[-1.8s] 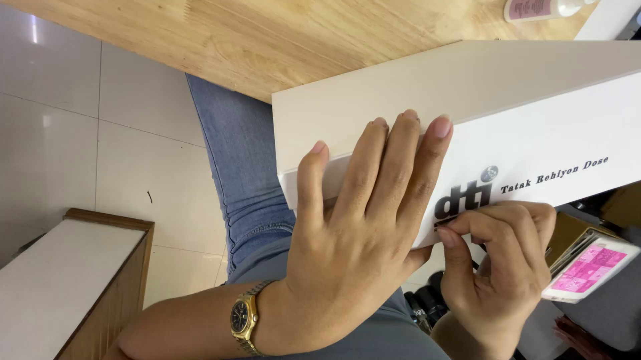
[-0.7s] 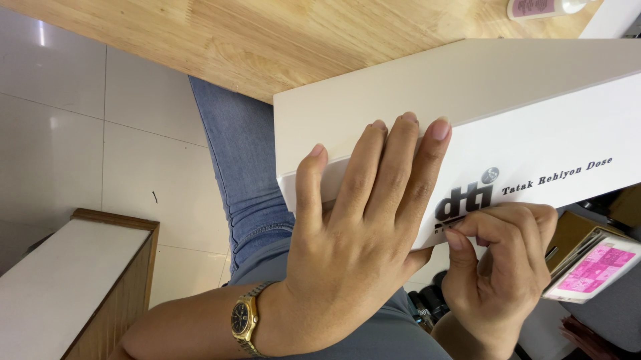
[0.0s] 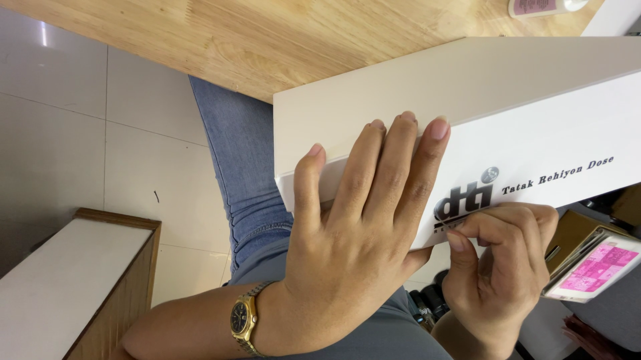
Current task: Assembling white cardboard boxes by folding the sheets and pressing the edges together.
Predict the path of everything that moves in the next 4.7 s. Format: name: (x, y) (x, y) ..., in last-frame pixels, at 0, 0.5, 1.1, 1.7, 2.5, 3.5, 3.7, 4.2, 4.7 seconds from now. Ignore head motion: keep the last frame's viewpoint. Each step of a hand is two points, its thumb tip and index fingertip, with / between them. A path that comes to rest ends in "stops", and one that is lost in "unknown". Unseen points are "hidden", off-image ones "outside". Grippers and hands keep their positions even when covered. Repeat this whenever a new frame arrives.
clear sticker transfer film: (446, 222) (445, 222) (446, 222) (452, 215) (453, 213) (456, 210) (457, 210) stops
left hand: (420, 191)/(439, 120) (415, 194)/(438, 122) (414, 194)/(437, 122) (437, 194)/(440, 120) (462, 206)/(442, 120) (456, 199)/(440, 120) (460, 202)/(441, 121) (449, 200)/(442, 122) (438, 197)/(442, 122)
right hand: (456, 226)/(463, 233) (458, 228)/(463, 233) (458, 228)/(465, 235) (435, 212)/(463, 212) (457, 211)/(461, 223) (467, 213)/(467, 221) (466, 214)/(466, 222) (466, 214)/(469, 222) (470, 218)/(472, 226)

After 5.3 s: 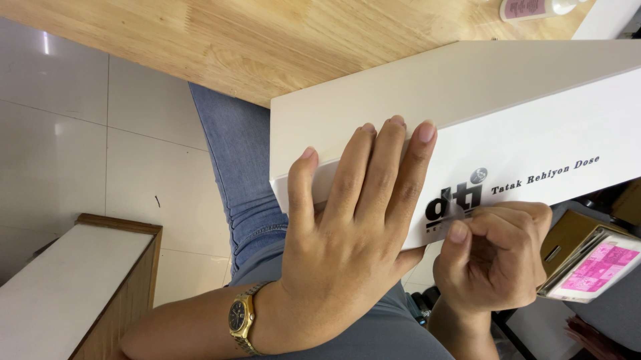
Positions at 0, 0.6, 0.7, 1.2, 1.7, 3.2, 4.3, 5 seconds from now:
left hand: (418, 206)/(427, 126) (462, 222)/(423, 122) (423, 198)/(424, 124) (398, 199)/(424, 125) (418, 212)/(443, 131) (425, 168)/(449, 98) (460, 185)/(449, 101) (462, 183)/(446, 107)
right hand: (461, 221)/(466, 227) (429, 245)/(473, 221) (418, 228)/(474, 223) (454, 217)/(455, 228) (455, 215)/(456, 229) (447, 211)/(460, 226) stops

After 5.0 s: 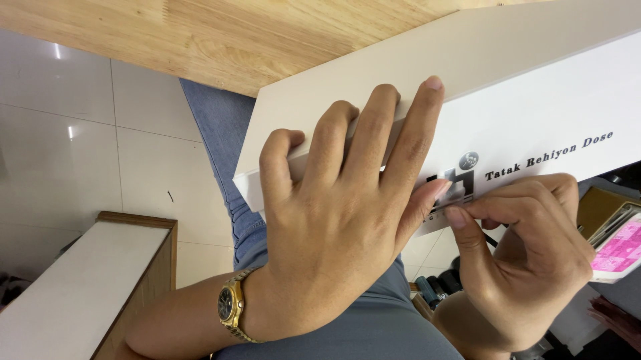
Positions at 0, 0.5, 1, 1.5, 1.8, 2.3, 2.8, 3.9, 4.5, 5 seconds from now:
white cardboard box with dti logo: (448, 111) (448, 110) (449, 110) (450, 109) (451, 109) (453, 108) (459, 106) (462, 103) stops
clear sticker transfer film: (454, 192) (454, 191) (456, 190) (457, 190) (457, 191) (457, 190) (462, 197) (461, 183) stops
left hand: (451, 168)/(430, 82) (440, 166)/(431, 79) (441, 166)/(431, 80) (442, 167)/(431, 79) (442, 167)/(431, 78) (442, 165)/(431, 77) (464, 175)/(434, 74) (443, 163)/(438, 72) (430, 156)/(439, 72) (430, 156)/(440, 73)
right hand: (449, 196)/(465, 217) (447, 196)/(469, 215) (453, 195)/(471, 214) (455, 195)/(475, 215) (455, 196)/(477, 215) (459, 195)/(478, 214) (463, 207)/(480, 214) (475, 176)/(477, 200) (479, 175)/(478, 202) (481, 182)/(477, 202)

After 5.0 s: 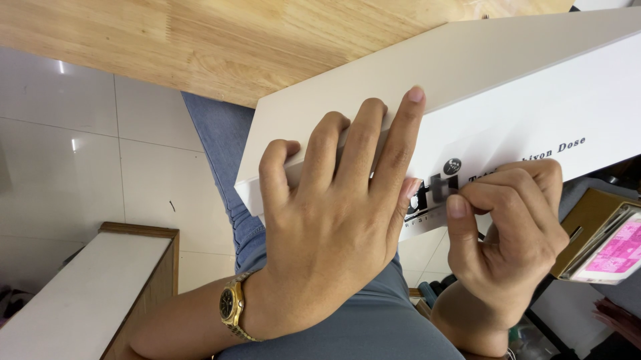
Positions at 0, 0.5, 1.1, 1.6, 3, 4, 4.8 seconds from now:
right hand: (460, 188)/(459, 207) (460, 192)/(459, 214) (459, 191)/(460, 215) (460, 192)/(461, 215) (466, 196)/(470, 219) (470, 198)/(474, 221) (470, 184)/(475, 205)

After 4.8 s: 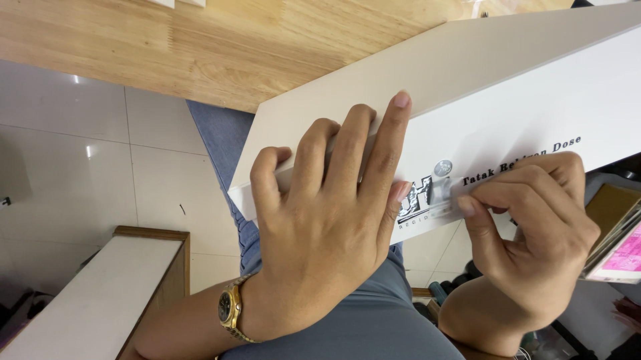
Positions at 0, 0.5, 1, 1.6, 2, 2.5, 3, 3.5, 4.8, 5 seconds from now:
white cardboard box with dti logo: (433, 118) (437, 118) (437, 119) (436, 118) (437, 118) (437, 117) (439, 117) (442, 117) (529, 146) (527, 145)
clear sticker transfer film: (451, 192) (452, 192) (454, 192) (457, 190) (457, 190) (458, 189) (460, 188) (455, 185) (483, 201) (486, 200)
left hand: (404, 174)/(402, 96) (402, 175)/(401, 98) (404, 177)/(400, 98) (402, 174)/(401, 99) (401, 174)/(399, 98) (402, 175)/(400, 99) (405, 175)/(403, 98) (404, 177)/(400, 98) (489, 201)/(469, 205) (493, 198)/(468, 207)
right hand: (462, 186)/(469, 206) (468, 182)/(473, 202) (470, 183)/(476, 200) (474, 184)/(480, 201) (478, 186)/(480, 198) (480, 181)/(484, 195) (487, 173)/(487, 190) (477, 170)/(487, 183) (558, 107)/(592, 51) (549, 106)/(586, 46)

